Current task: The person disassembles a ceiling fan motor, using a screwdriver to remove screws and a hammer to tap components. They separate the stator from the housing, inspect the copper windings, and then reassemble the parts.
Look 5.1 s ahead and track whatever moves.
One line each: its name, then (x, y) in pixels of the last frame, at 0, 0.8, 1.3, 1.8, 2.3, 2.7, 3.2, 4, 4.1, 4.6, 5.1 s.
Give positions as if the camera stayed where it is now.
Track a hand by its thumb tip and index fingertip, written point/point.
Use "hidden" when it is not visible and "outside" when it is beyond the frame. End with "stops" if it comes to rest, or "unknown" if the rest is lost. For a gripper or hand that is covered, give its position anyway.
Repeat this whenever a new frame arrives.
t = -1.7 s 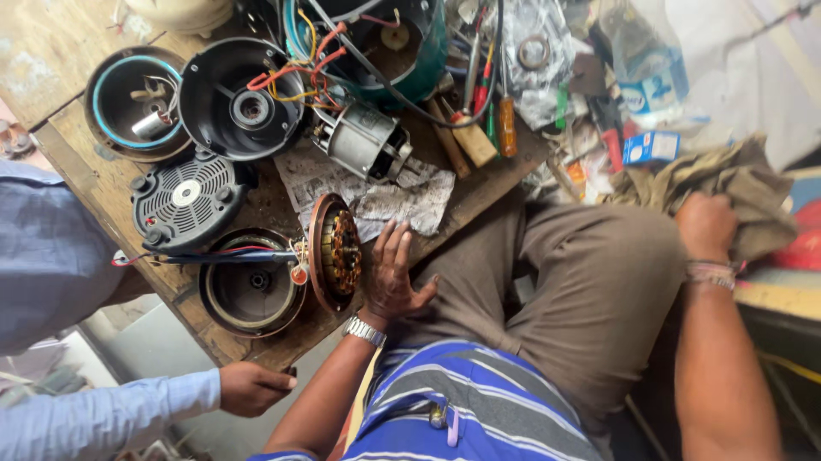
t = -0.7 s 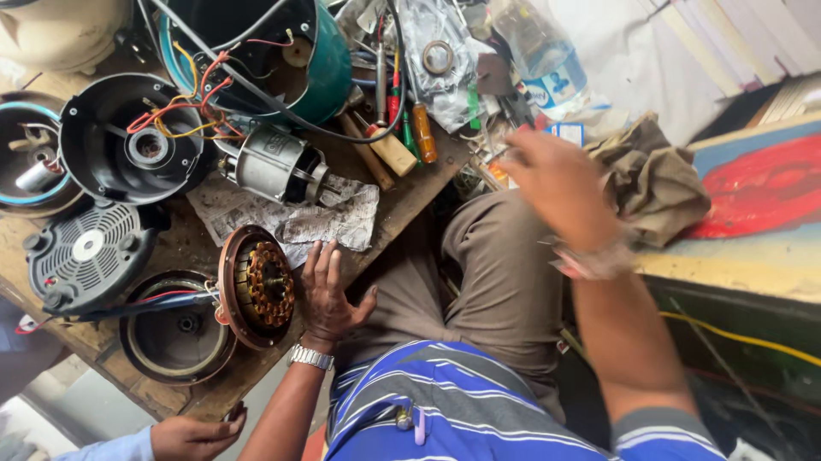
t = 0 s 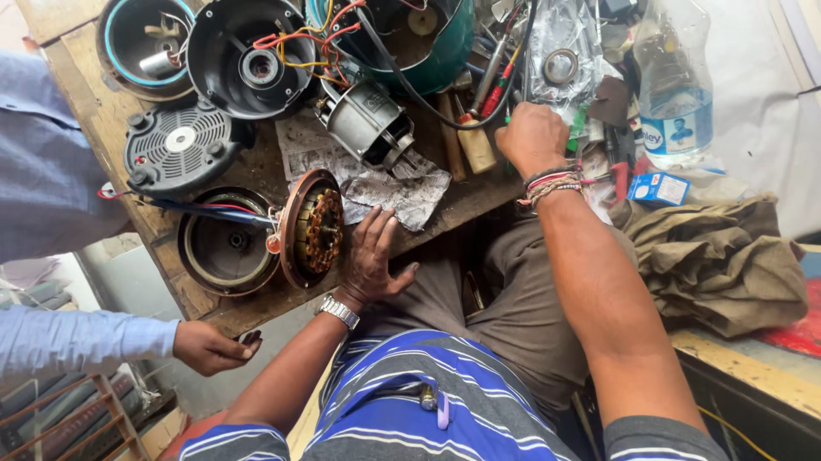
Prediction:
silver electric motor: (367, 124) (361, 118) (370, 120) (365, 115) (369, 108) (367, 113) (366, 112) (366, 113) (367, 108) (363, 109) (370, 108)
bright green-handled screwdriver: (511, 105) (499, 119) (451, 166) (425, 153) (421, 143) (417, 149) (405, 149) (410, 145) (413, 147) (410, 143) (414, 148)
left hand: (414, 259)/(392, 215) (363, 146)/(330, 60) (361, 144)/(337, 74) (354, 129)/(327, 81) (358, 119)/(319, 96) (359, 122)/(326, 90) (359, 123)/(326, 90) (359, 122)/(323, 92) (359, 123)/(322, 94) (356, 123)/(323, 86) (366, 123)/(330, 90)
right hand: (504, 128)/(518, 124) (509, 126)/(529, 120) (466, 168)/(465, 153) (431, 161)/(434, 143) (426, 158)/(428, 141) (424, 156)/(427, 138) (415, 157)/(417, 141) (420, 151)/(423, 138) (421, 153)/(423, 140) (414, 159)/(416, 142) (424, 155)/(426, 139)

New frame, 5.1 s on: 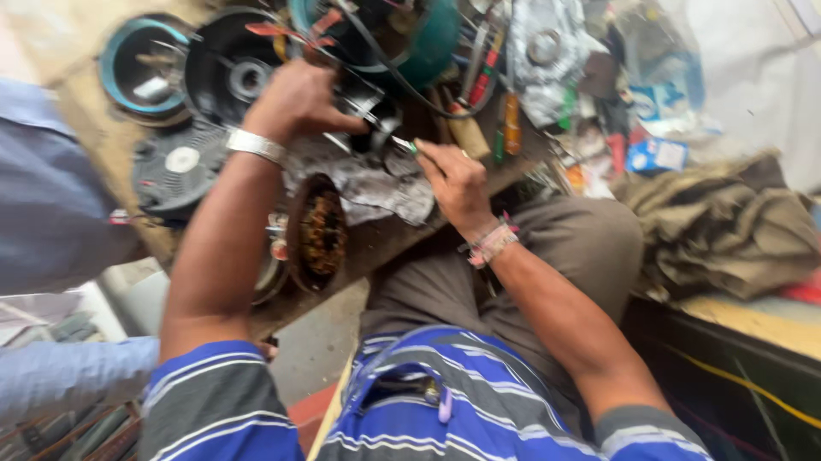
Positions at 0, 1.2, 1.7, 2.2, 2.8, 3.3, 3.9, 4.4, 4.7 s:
bright green-handled screwdriver: (412, 147) hidden (417, 159) (428, 161) (410, 167) (420, 158) (415, 158) (412, 164) (415, 157)
right hand: (423, 152)/(424, 135) (411, 141)/(404, 133) (420, 169)/(422, 156) (432, 175)/(431, 154) (415, 173)/(416, 156) (421, 169)/(422, 153) (420, 163)/(422, 148) (417, 165)/(415, 158) (420, 163)/(417, 155)

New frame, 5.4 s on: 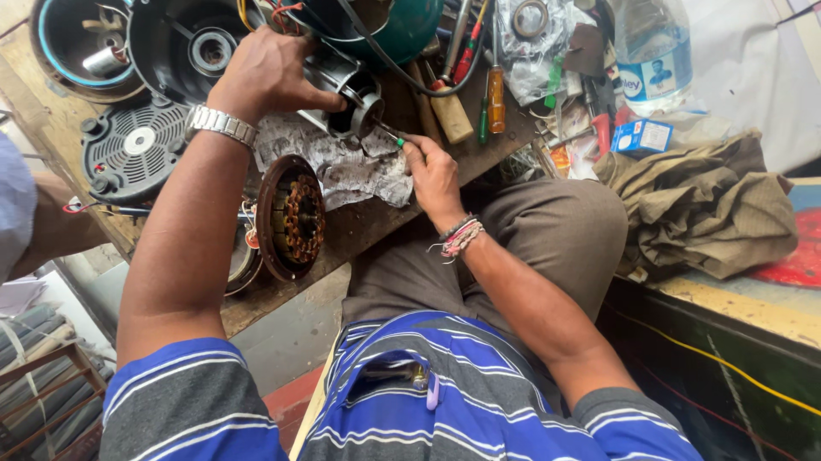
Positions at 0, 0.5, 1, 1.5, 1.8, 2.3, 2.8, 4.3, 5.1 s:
silver electric motor: (344, 91) (343, 97) (349, 95) (346, 95) (351, 94) (346, 97) (344, 96) (358, 99) (353, 88)
bright green-handled screwdriver: (400, 142) (403, 135) (400, 132) (398, 141) (394, 147) (401, 132) (400, 128) (450, 172) (443, 110)
left hand: (340, 107)/(305, 61) (342, 110)/(310, 58) (342, 110)/(305, 69) (342, 108)/(308, 62) (342, 108)/(305, 66) (342, 109)/(309, 57) (338, 109)/(302, 71) (357, 133)/(335, 60) (351, 125)/(322, 49)
right hand: (406, 150)/(403, 142) (409, 144)/(410, 133) (405, 148)/(407, 126) (406, 139)/(405, 125) (405, 142)/(398, 128) (408, 139)/(405, 126) (407, 132)/(405, 120) (434, 174)/(438, 163) (470, 125)/(469, 121)

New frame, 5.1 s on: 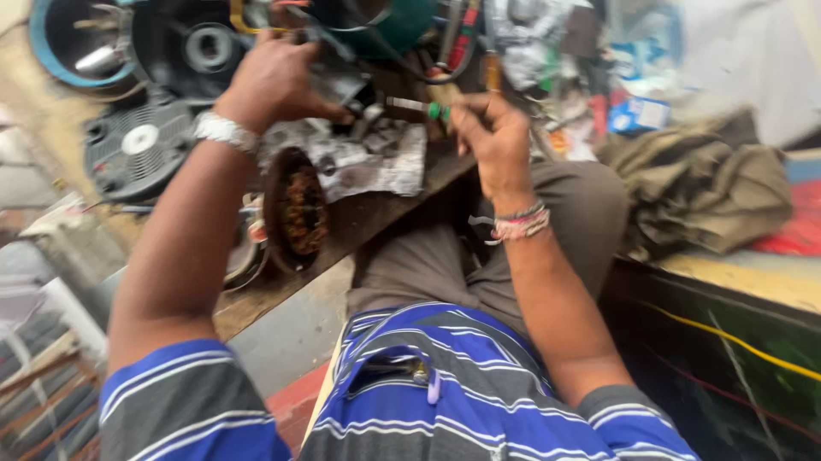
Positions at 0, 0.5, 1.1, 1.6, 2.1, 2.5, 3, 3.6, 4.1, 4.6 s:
silver electric motor: (344, 92) (341, 101) (342, 96) (362, 98) (346, 104) (349, 108) (343, 105) (338, 111) (343, 105) (344, 99)
bright green-handled screwdriver: (431, 110) (484, 28) stops
wooden-handled ball-peen hammer: (421, 105) (421, 105) (421, 105) (421, 105) (421, 105) (417, 91) (425, 109) (393, 134) (415, 147) (414, 147)
small yellowish oil bottle with red tip: (445, 97) (445, 97) (449, 114) (540, 102) (503, 91) stops
left hand: (344, 129)/(311, 55) (348, 134)/(309, 57) (349, 133)/(315, 54) (363, 128)/(328, 49) (351, 135)/(319, 59) (350, 142)/(314, 54) (328, 148)/(307, 52) (318, 136)/(314, 65) (340, 131)/(304, 56) (339, 133)/(303, 62)
right hand: (460, 123)/(459, 119) (485, 80)/(494, 68) (448, 139)/(471, 100) (524, 105)/(548, 72) (514, 102)/(540, 64) (429, 127)/(421, 97) (430, 126)/(437, 100) (405, 164)/(404, 112) (421, 178)/(428, 131) (418, 181)/(422, 134)

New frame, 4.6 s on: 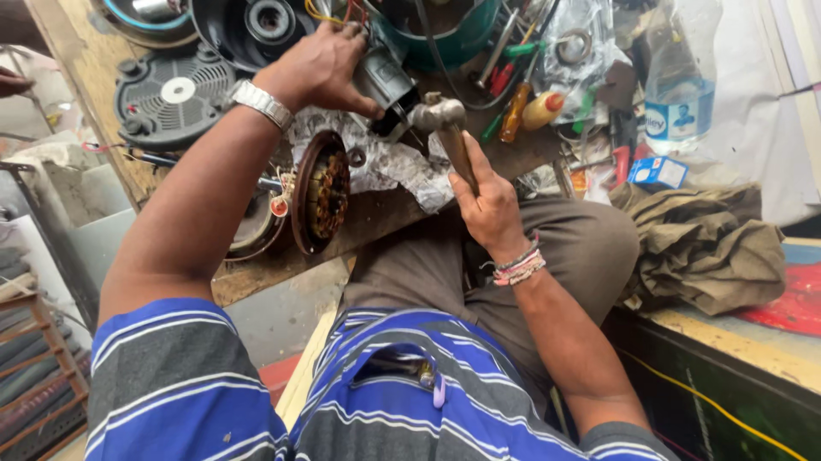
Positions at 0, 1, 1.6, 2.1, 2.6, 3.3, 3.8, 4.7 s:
wooden-handled ball-peen hammer: (453, 145) (632, 67) (626, 79) (616, 95) stops
crumpled stained newspaper sheet: (390, 163) (390, 163) (390, 163) (401, 158) (390, 148) (376, 150) (387, 147) (387, 147)
left hand: (375, 117)/(353, 39) (385, 115)/(361, 24) (382, 114)/(352, 32) (383, 98)/(358, 27) (384, 95)/(346, 54) (381, 86)/(341, 50) unknown
right hand: (448, 179)/(463, 134) (600, 109)/(636, 69) (614, 119)/(631, 74) (449, 184)/(478, 166) (448, 137)/(456, 124) (380, 147)/(384, 147) (425, 169)/(433, 148) (411, 150)/(437, 111)

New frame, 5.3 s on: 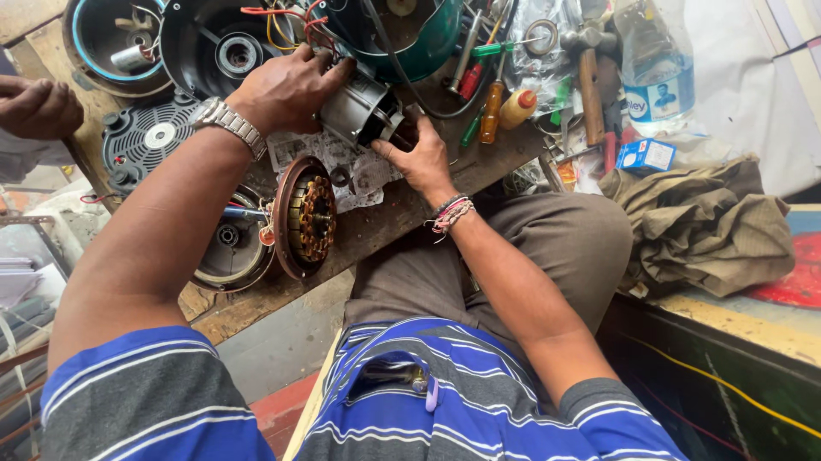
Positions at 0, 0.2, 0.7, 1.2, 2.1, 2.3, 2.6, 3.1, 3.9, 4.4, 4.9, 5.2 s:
silver electric motor: (359, 109) (363, 108) (367, 102) (360, 107) (360, 108) (361, 106) (362, 106) (357, 110) (368, 96) (367, 106) (371, 116) (375, 121)
wooden-handled ball-peen hammer: (590, 87) (590, 87) (590, 87) (593, 53) (390, 88) (349, 34) (342, 31) (368, 55) (367, 53) (366, 52) (377, 79) (380, 87)
left hand: (316, 125)/(347, 52) (317, 121)/(348, 56) (334, 137)/(340, 40) (367, 143)/(315, 42) (368, 145)/(310, 50) (366, 146)/(311, 55) (366, 147)/(314, 55) (368, 145)/(312, 56) (368, 140)/(315, 41) (370, 147)/(321, 49) (373, 152)/(326, 51) (373, 154)/(326, 50)
right hand: (375, 144)/(406, 111) (378, 147)/(408, 121) (490, 126)/(506, 122) (578, 95)/(600, 47) (420, 98)/(405, 71) (385, 62)/(361, 39) (383, 57)/(364, 39) (401, 61)/(386, 51) (410, 54)/(402, 38) (397, 68)/(383, 50) (401, 75)/(380, 54) (396, 75)/(385, 63)

